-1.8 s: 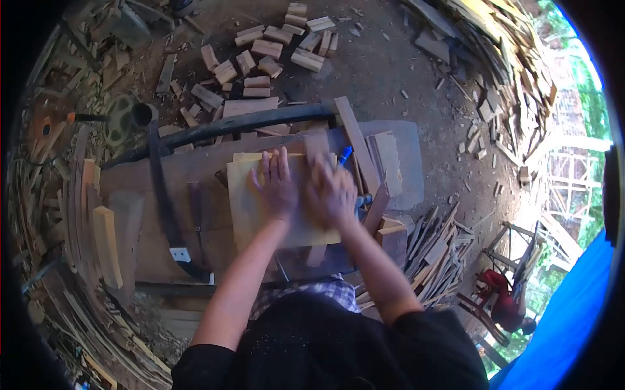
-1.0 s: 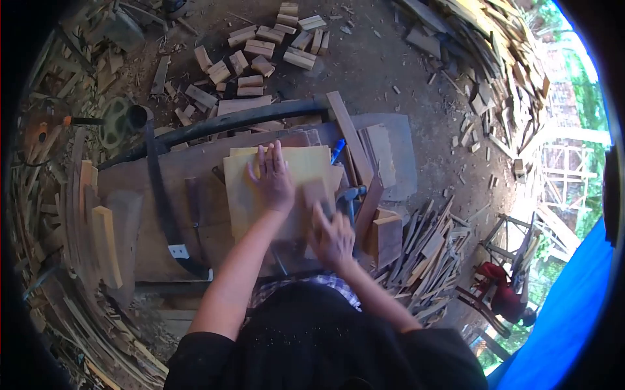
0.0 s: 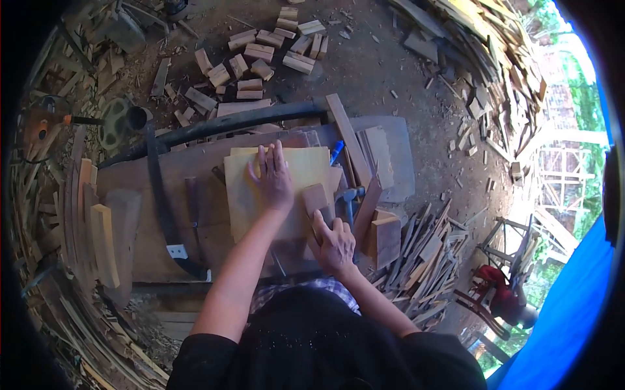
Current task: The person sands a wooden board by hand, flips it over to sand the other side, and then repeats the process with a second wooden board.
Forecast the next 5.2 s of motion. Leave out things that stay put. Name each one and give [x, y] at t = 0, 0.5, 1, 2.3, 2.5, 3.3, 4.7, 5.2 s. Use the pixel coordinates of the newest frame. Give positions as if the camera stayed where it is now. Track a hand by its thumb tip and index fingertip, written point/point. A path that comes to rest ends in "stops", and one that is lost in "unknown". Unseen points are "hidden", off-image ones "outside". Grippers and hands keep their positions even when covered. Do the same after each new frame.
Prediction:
wooden sanding block: [320, 214] [320, 217] [317, 217] [337, 147] [339, 196] [338, 158] [334, 158] [338, 167]
left hand: [285, 164]/[275, 138] [285, 165]/[276, 140] [284, 166]/[277, 142] [308, 176]/[306, 150] [312, 177]/[309, 149] [310, 175]/[311, 150] [308, 173]/[302, 146] [305, 173]/[302, 146]
right hand: [313, 237]/[315, 211] [314, 242]/[315, 216] [312, 237]/[312, 212] [331, 161]/[339, 146] [331, 216]/[340, 195] [330, 174]/[340, 157] [327, 176]/[335, 157] [329, 187]/[339, 168]

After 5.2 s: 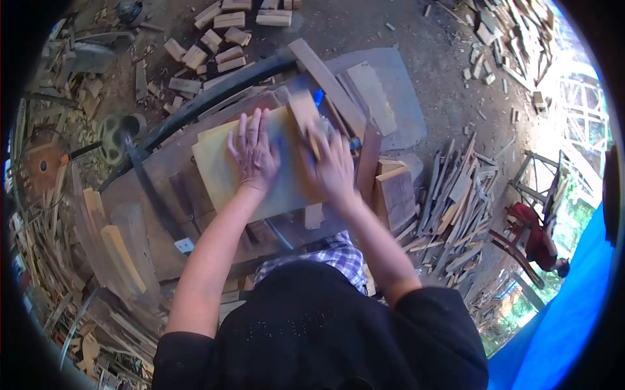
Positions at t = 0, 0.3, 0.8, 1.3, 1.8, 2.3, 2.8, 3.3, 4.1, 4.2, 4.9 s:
wooden sanding block: [311, 125] [309, 94] [297, 92] [360, 246] [342, 232] [267, 176] [261, 166] [262, 167] [263, 159] [263, 157] [276, 170]
left hand: [277, 139]/[265, 111] [277, 139]/[264, 111] [275, 139]/[264, 111] [291, 145]/[276, 117] [298, 228]/[290, 205] [259, 234]/[239, 217] [260, 236]/[240, 218] [242, 259]/[238, 251] [228, 302]/[238, 297] [216, 312]/[228, 303] [268, 231]/[275, 234]
right hand: [305, 150]/[311, 125] [301, 113]/[311, 92] [293, 110]/[299, 89] [356, 265]/[365, 244] [343, 252]/[351, 230] [274, 198]/[282, 163] [268, 186]/[277, 154] [261, 187]/[277, 151] [264, 176]/[277, 143] [265, 174]/[278, 142] [273, 188]/[289, 158]

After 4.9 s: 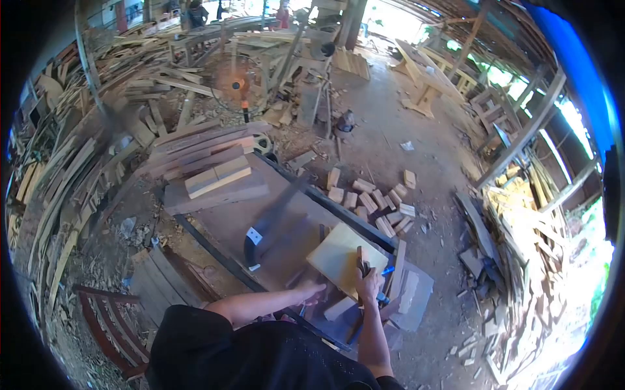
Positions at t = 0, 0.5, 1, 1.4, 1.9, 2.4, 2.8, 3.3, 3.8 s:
wooden sanding block: [364, 267] [368, 339] [351, 339] [342, 341] [357, 334] [373, 330] [378, 317] [367, 276] [394, 248]
pale square wooden board: [346, 259] [346, 261] [347, 262] [325, 261] [329, 256] [342, 271] [353, 269] [355, 263] [358, 262]
left hand: [327, 285]/[322, 292] [346, 278]/[343, 285] [339, 281]/[336, 283] [298, 260]/[299, 264] [310, 230]/[310, 233] [359, 246]/[356, 245] [371, 264]/[376, 257] [354, 253]/[350, 233] [333, 268]/[325, 248]
right hand: [356, 271]/[371, 270] [373, 327]/[371, 331] [354, 333]/[355, 335] [343, 331]/[346, 332] [362, 323]/[364, 324] [373, 328]/[376, 329] [375, 318]/[379, 318] [359, 288]/[366, 273] [389, 254]/[397, 245]

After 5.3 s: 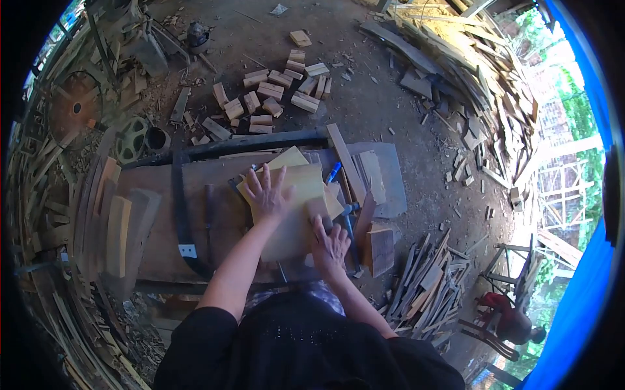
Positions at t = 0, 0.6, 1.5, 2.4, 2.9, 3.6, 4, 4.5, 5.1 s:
wooden sanding block: [320, 219] [319, 205] [314, 168] [310, 171] [312, 195] [316, 142] [351, 210] [335, 201] [323, 164]
right hand: [315, 237]/[318, 216] [315, 220]/[316, 200] [308, 187]/[312, 165] [306, 186]/[309, 166] [310, 214]/[313, 191] [310, 154]/[313, 139] [354, 211]/[360, 200] [326, 210]/[340, 203] [313, 181]/[328, 167]

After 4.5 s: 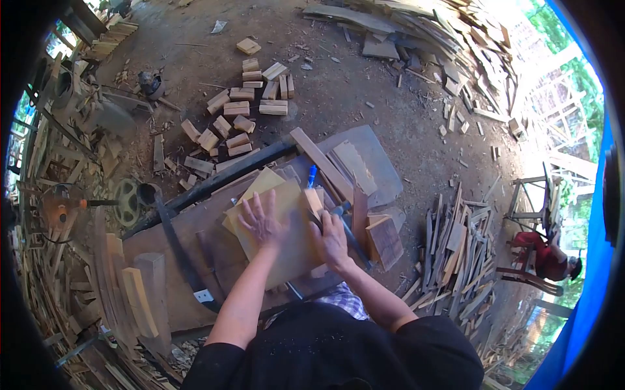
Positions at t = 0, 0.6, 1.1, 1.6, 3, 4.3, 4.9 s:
wooden sanding block: [317, 213] [294, 178] [310, 243] [299, 220] [276, 181] [283, 216] [289, 205]
pale square wooden board: [285, 235] [286, 235] [283, 230] [279, 235] [274, 226] [269, 241] [273, 237]
right hand: [311, 224]/[324, 212] [289, 198]/[301, 179] [309, 260]/[318, 237] [300, 235]/[302, 210] [276, 194]/[278, 171] [285, 232]/[286, 210] [288, 218]/[290, 197]

